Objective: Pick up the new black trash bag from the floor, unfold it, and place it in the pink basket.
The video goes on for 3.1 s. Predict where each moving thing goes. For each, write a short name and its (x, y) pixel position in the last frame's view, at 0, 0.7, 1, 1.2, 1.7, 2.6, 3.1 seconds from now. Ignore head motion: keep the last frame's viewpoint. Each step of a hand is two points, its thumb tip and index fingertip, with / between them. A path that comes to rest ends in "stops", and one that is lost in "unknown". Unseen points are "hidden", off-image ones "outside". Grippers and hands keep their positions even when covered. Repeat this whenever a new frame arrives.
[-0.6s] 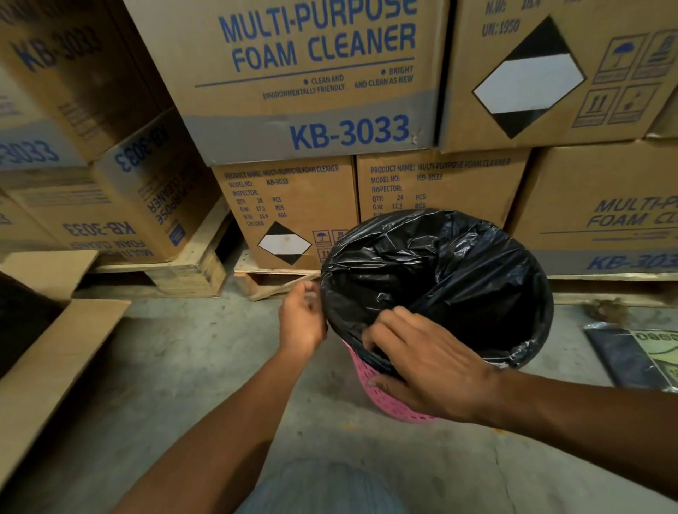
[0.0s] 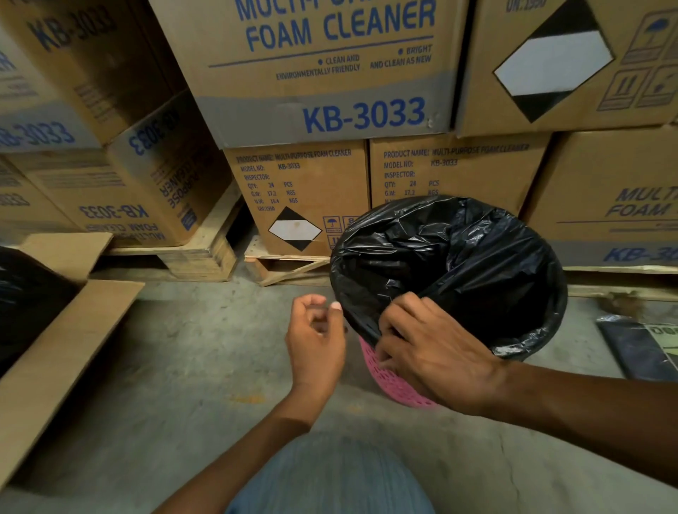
black trash bag: (448, 276) (448, 284) (449, 283) (447, 288) (449, 289) (462, 297) (454, 296)
left hand: (335, 303)/(329, 300) (331, 300)/(328, 282) (328, 298)/(329, 282) (338, 259)/(315, 238) (364, 249)/(335, 215) (389, 234)/(369, 215) (387, 236)/(368, 217)
right hand: (381, 356)/(390, 349) (388, 348)/(385, 338) (384, 373)/(385, 345) (420, 300)/(418, 303) (469, 286)/(466, 255) (420, 370)/(399, 313) (432, 295)/(418, 271)

